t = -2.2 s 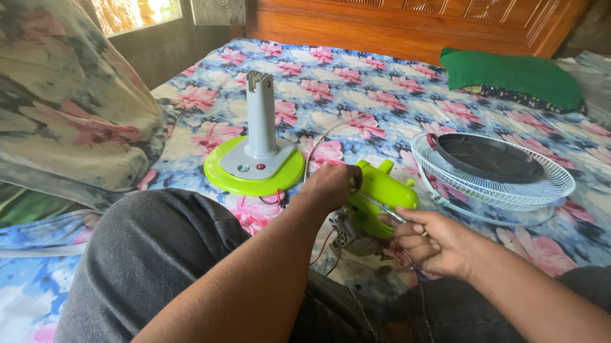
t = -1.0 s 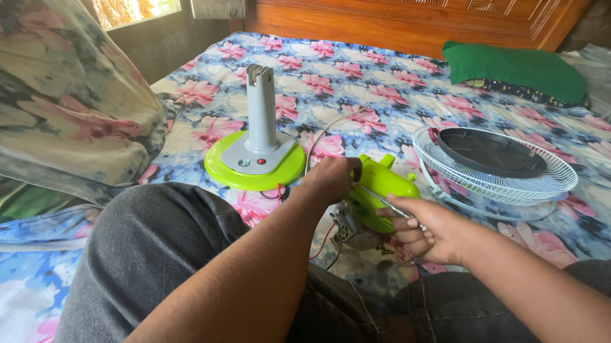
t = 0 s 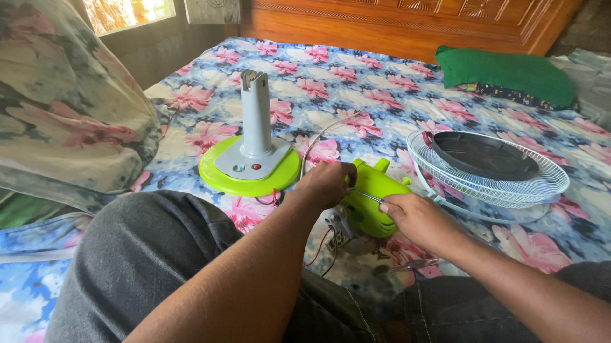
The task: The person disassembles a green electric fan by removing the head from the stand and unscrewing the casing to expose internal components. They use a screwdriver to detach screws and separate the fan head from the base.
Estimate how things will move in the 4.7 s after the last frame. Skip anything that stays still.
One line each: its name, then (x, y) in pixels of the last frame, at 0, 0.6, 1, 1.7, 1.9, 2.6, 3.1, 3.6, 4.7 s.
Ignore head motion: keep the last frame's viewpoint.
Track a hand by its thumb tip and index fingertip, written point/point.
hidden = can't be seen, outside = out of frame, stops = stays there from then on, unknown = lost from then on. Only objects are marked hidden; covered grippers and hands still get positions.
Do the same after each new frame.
silver metal screwdriver: (379, 200) (378, 198) (381, 210) (391, 212) (380, 201) (398, 205) (390, 203) stops
right hand: (380, 203)/(384, 210) (382, 208)/(380, 217) (388, 207)/(375, 218) (390, 210)/(374, 215) (385, 210)/(380, 205) (414, 194)/(395, 209) (397, 217)/(395, 215) (397, 209)/(398, 207) (398, 211)/(396, 217)

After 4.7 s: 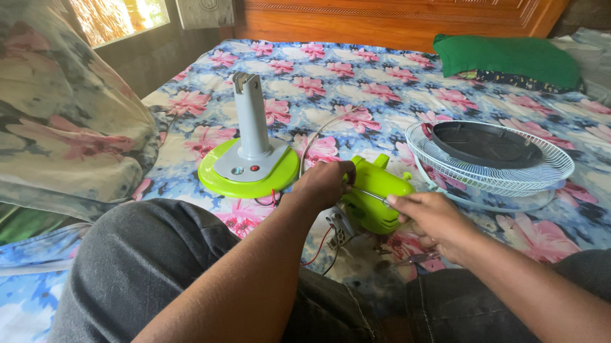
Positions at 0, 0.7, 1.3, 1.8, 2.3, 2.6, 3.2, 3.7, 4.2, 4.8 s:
silver metal screwdriver: (382, 199) (383, 202) (382, 201) (381, 199) (382, 200) (385, 200) (386, 201) (389, 197) (405, 184) (426, 188)
left hand: (349, 190)/(348, 181) (350, 190)/(349, 181) (351, 191)/(350, 181) (351, 192)/(350, 182) (350, 191)/(349, 182) (350, 191)/(350, 181) (352, 192)/(352, 178) (354, 190)/(358, 181) (356, 191)/(358, 182) (405, 192)/(396, 175)
right hand: (394, 204)/(393, 211) (389, 211)/(392, 211) (390, 208)/(398, 206) (391, 207)/(401, 212) (390, 208)/(399, 212) (391, 209)/(402, 206) (390, 212)/(403, 205) (391, 210)/(402, 199) (410, 200)/(415, 187) (407, 188)/(405, 198)

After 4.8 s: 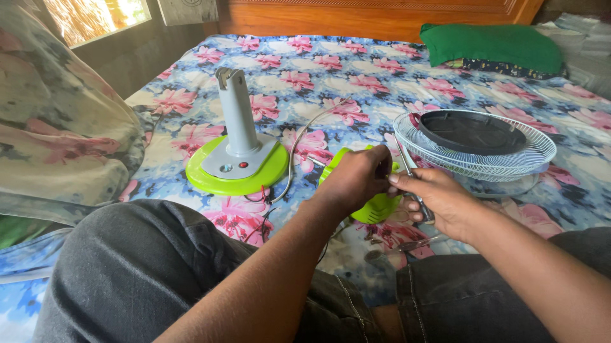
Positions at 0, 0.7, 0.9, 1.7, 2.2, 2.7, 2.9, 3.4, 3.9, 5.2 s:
silver metal screwdriver: (412, 178) (481, 206) hidden hidden hidden hidden hidden hidden hidden outside
black-handled screwdriver: (409, 246) (409, 246) (409, 246) hidden hidden (380, 232) (398, 214) (382, 235) (374, 247) (401, 255)
left hand: (392, 184)/(383, 166) (323, 144)/(317, 136) (319, 147)/(312, 139) (316, 147)/(304, 140) (317, 148)/(304, 141) (316, 148)/(302, 143) (316, 147)/(303, 143) (316, 147)/(302, 142) (317, 149)/(301, 146) (326, 162)/(316, 167)
right hand: (394, 180)/(393, 189) (459, 196)/(460, 200) (446, 190)/(450, 195) (384, 251)/(368, 237) (380, 250)/(372, 237) (381, 242)/(375, 228) (397, 230)/(400, 228) (395, 251)/(379, 231) (395, 254)/(375, 246) (573, 200)/(576, 201)

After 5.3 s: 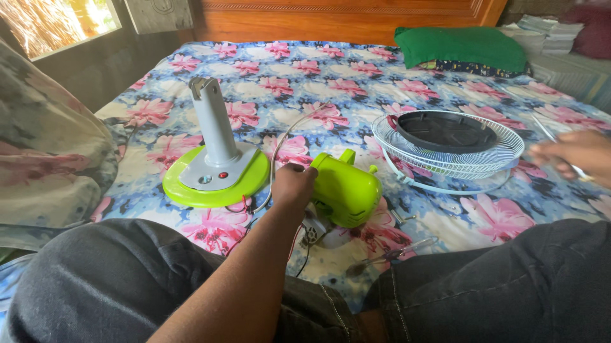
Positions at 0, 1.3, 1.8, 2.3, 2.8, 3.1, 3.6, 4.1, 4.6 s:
green fan motor head: (343, 190) (353, 157) (330, 184) (322, 205) (322, 220) (322, 220) (323, 224) (325, 227) (323, 231)
silver metal screwdriver: (561, 151) (426, 173) (390, 200) (380, 209) (370, 213) (376, 203) (345, 189) (339, 191) (361, 199)
left hand: (313, 173)/(302, 173) (280, 121)/(296, 148) (286, 136)/(304, 149) (293, 163)/(300, 174) (314, 177)/(300, 169) (310, 182)/(303, 175) (309, 181)/(305, 174) (311, 183)/(320, 179) (316, 185)/(319, 181)
right hand: (525, 155)/(528, 160) (410, 153)/(407, 153) (378, 191)/(374, 193) (355, 218)/(355, 190) (348, 235)/(351, 195) (372, 212)/(361, 184) (354, 196)/(349, 188) (355, 200)/(346, 194) (374, 190)/(374, 201)

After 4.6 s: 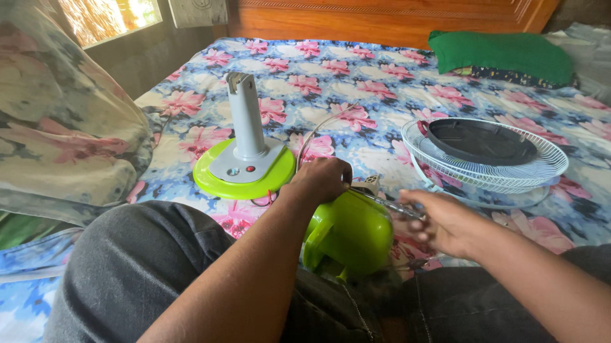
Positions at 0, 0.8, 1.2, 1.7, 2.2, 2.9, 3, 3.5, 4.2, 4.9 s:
silver metal screwdriver: (390, 204) (374, 197) (378, 202) (382, 204) (388, 208) (388, 202) (389, 206) stops
right hand: (405, 196)/(404, 207) (391, 201)/(396, 201) (393, 204)/(399, 212) (403, 200)/(394, 212) (397, 198)/(405, 218) (403, 194)/(397, 202) (398, 200)/(389, 206) (402, 197)/(410, 214) (395, 202)/(397, 212) (398, 203)/(389, 216)

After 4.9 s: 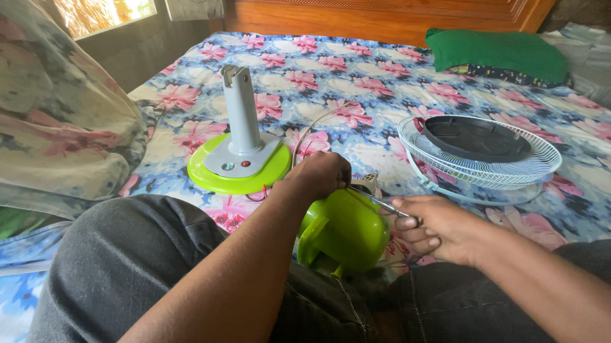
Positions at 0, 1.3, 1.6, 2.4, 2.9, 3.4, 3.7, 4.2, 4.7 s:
silver metal screwdriver: (384, 204) (377, 202) (375, 200) (390, 199) (383, 201) (378, 201) (371, 198) (371, 199) (385, 199)
right hand: (393, 200)/(383, 213) (387, 205)/(383, 210) (389, 203)/(387, 207) (397, 183)/(405, 210) (393, 191)/(391, 204) (389, 189)/(393, 207) (377, 203)/(379, 203) (383, 200)/(384, 207) (397, 188)/(390, 199)

